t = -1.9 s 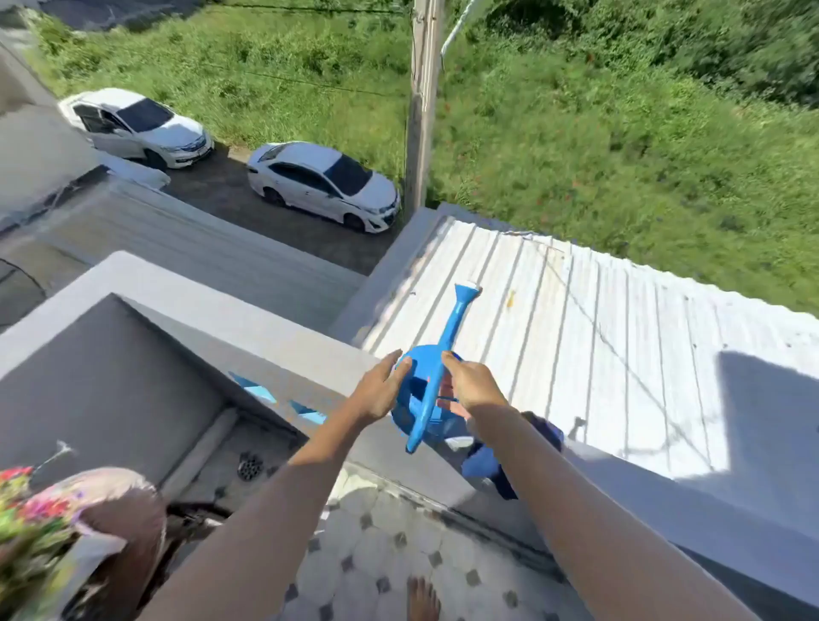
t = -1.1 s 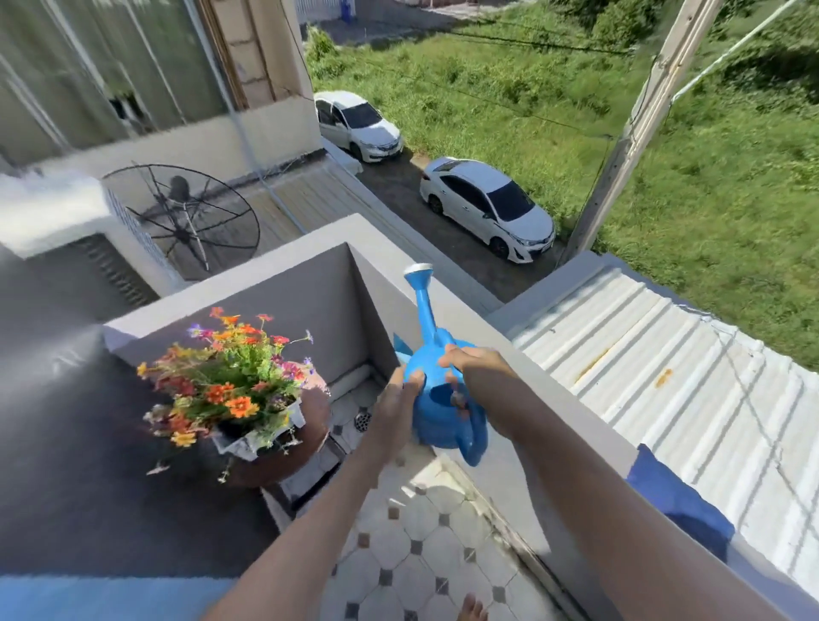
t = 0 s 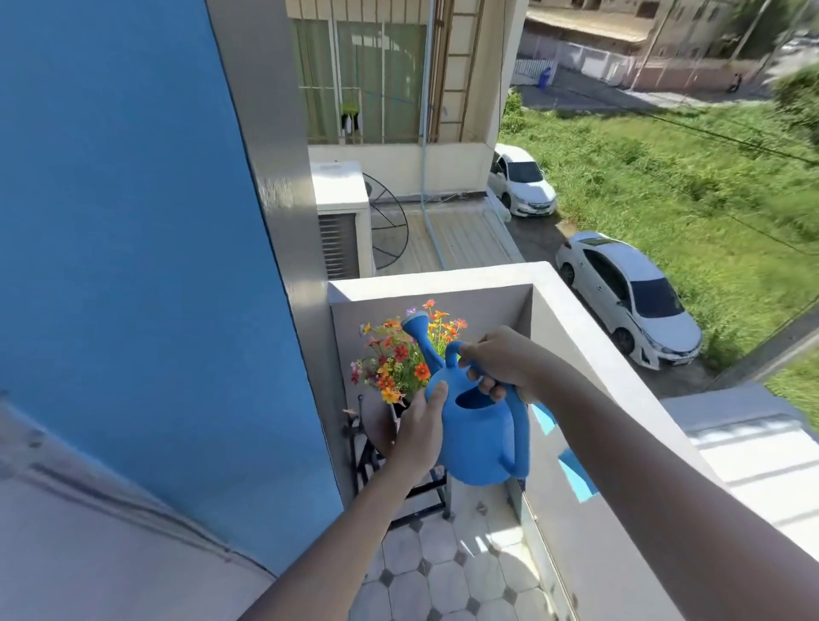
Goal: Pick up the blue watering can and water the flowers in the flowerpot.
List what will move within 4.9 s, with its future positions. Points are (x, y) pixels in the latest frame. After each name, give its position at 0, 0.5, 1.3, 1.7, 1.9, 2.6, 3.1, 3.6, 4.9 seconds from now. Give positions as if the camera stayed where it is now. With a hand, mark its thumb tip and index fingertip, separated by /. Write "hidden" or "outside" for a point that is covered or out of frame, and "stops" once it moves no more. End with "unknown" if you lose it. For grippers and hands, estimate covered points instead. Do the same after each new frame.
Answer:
blue watering can: (473, 425) (498, 406) (532, 441) (493, 448) (473, 448) (513, 470) (561, 482) (575, 467) (485, 400)
left hand: (446, 379)/(454, 386) (470, 361)/(479, 374) (501, 391)/(505, 397) (457, 400)/(467, 407) (437, 400)/(446, 406) (479, 419)/(483, 425) (535, 430)/(516, 420) (545, 409)/(542, 416) (452, 360)/(463, 371)
right hand: (464, 357)/(464, 371) (484, 329)/(488, 350) (515, 358)/(517, 382) (475, 366)/(475, 392) (452, 369)/(452, 395) (497, 386)/(495, 412) (558, 394)/(551, 423) (572, 380)/(564, 407) (472, 325)/(473, 351)

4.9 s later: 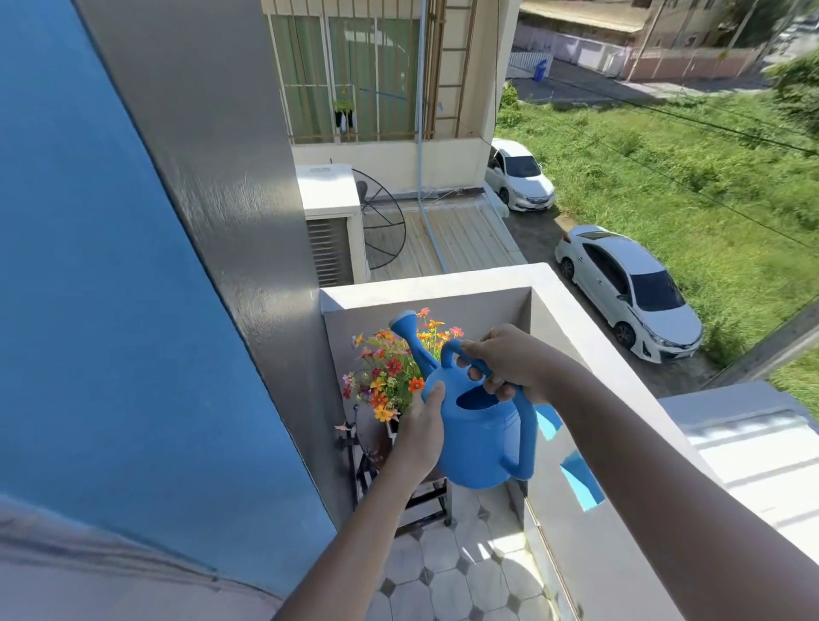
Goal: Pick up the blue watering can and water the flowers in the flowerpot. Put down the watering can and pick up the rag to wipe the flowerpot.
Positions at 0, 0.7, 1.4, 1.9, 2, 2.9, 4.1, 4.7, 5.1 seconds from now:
blue watering can: (476, 425) (470, 453) (469, 467) (453, 450) (455, 449) (692, 489) (777, 563) outside (772, 567)
left hand: (440, 382)/(453, 392) (436, 414)/(444, 423) (434, 432)/(442, 440) (415, 414)/(422, 431) (419, 411)/(425, 428) (731, 452)/(723, 460) outside/(818, 535) outside outside
right hand: (461, 345)/(462, 372) (455, 377)/(455, 405) (449, 394)/(451, 424) (440, 382)/(438, 406) (444, 380)/(442, 404) (799, 474)/(786, 479) outside outside outside

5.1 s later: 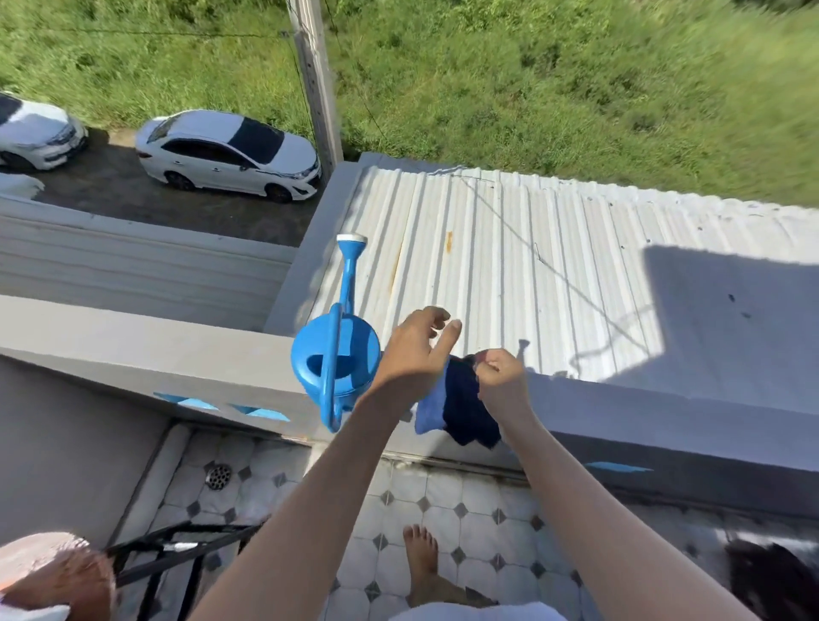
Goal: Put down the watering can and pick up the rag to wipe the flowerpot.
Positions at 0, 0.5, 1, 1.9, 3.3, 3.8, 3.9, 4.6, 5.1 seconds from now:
dark blue rag: (458, 402) (466, 393) (434, 433) outside (26, 599) (47, 569) (56, 560) (49, 555) outside
left hand: (453, 323)/(449, 321) (460, 400)/(434, 391) (436, 434)/(421, 427) outside outside outside/(30, 608) outside/(36, 601) outside/(3, 615) outside
right hand: (480, 369)/(471, 365) (493, 412)/(506, 395) (449, 444)/(457, 413) outside (19, 565)/(45, 576) (45, 545)/(79, 547) (51, 534)/(83, 538) (51, 530)/(80, 536) outside/(13, 544)

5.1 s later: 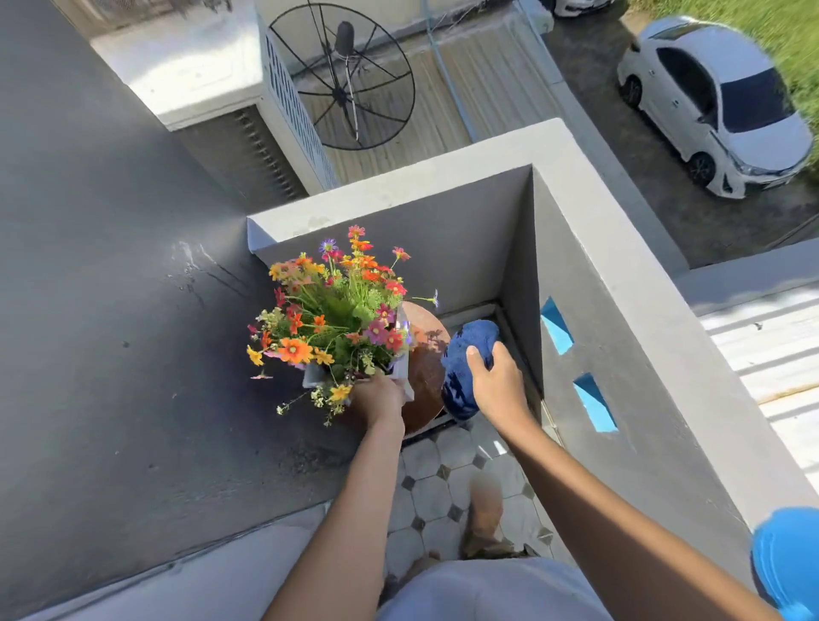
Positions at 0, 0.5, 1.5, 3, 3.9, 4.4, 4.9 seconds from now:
dark blue rag: (466, 365) (430, 281) (400, 218) (365, 278) (358, 295) (351, 223) (342, 215)
white flowerpot with colorful flowers: (343, 333) (322, 275) (231, 184) (196, 100) (166, 85) (183, 75) (154, 60)
left hand: (384, 373)/(398, 385) (328, 349)/(343, 355) (246, 306)/(227, 334) (221, 242)/(211, 256) (212, 241)/(205, 260) (241, 258)/(218, 276) (215, 236)/(185, 250)
right hand: (475, 347)/(485, 368) (425, 263)/(434, 266) (393, 175)/(407, 153) (351, 287)/(359, 279) (365, 278)/(369, 297) (352, 158)/(390, 139) (329, 223)/(344, 206)

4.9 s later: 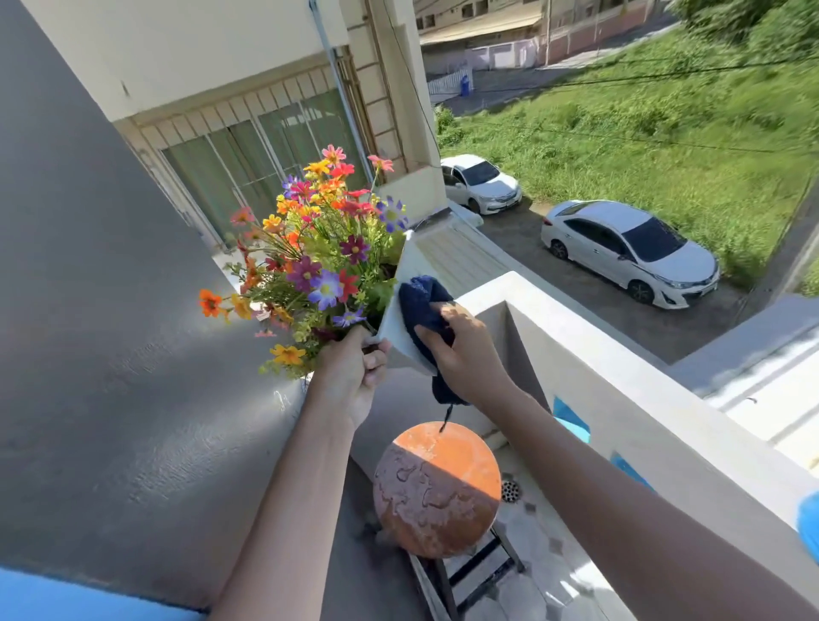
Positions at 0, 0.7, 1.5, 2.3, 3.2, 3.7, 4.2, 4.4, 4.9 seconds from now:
dark blue rag: (427, 323) (470, 322) (432, 315) (441, 336) (463, 307) (524, 351) (533, 379) (532, 389) (460, 416)
white flowerpot with colorful flowers: (333, 275) (363, 275) (352, 255) (357, 253) (351, 276) (413, 294) (422, 300) (426, 306) (401, 291)
left hand: (372, 341)/(370, 343) (374, 341)/(370, 347) (370, 329)/(370, 338) (376, 325)/(373, 333) (357, 350)/(353, 357) (366, 350)/(367, 358) (350, 343)/(350, 353) (361, 349)/(357, 362) (424, 344)/(441, 371)
right hand: (423, 326)/(426, 320) (472, 307)/(476, 308) (423, 326)/(427, 320) (433, 365)/(431, 342) (451, 254)/(453, 265) (536, 308)/(533, 301) (502, 311)/(517, 305) (510, 318)/(532, 307) (455, 326)/(468, 346)

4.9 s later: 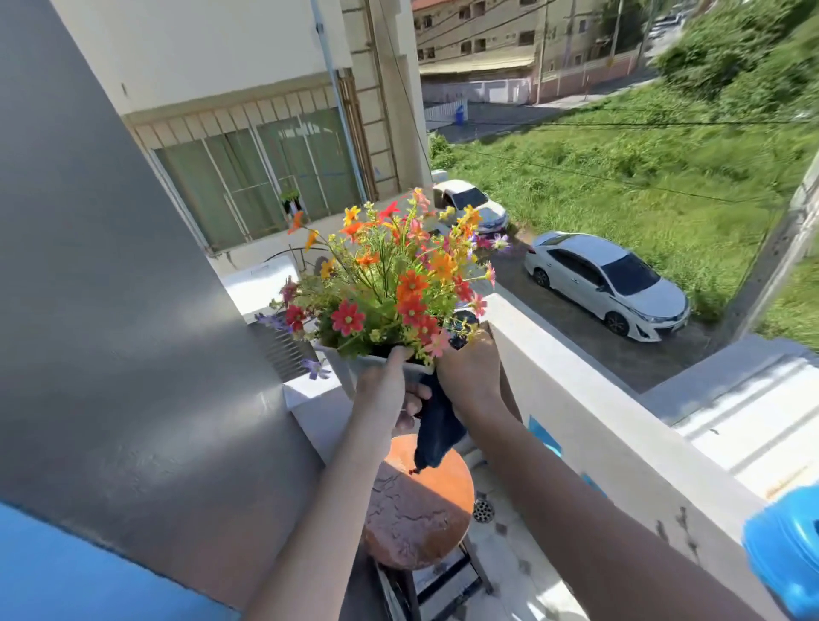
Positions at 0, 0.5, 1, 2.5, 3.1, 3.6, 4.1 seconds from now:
dark blue rag: (438, 420) (420, 386) (444, 344) (433, 352) (452, 339) (441, 310) (417, 355)
white flowerpot with colorful flowers: (390, 301) (359, 303) (366, 298) (346, 285) (355, 273) (350, 266) (342, 250)
left hand: (409, 351)/(423, 377) (364, 378)/(374, 376) (366, 358)/(380, 364) (372, 346)/(376, 350) (366, 330)/(376, 339) (373, 343)/(385, 345) (361, 313)/(373, 320)
right hand: (438, 337)/(449, 355) (416, 364)/(419, 349) (435, 344)/(443, 317) (429, 350)/(426, 324) (455, 316)/(463, 295) (435, 266)/(444, 252) (412, 375)/(408, 348)

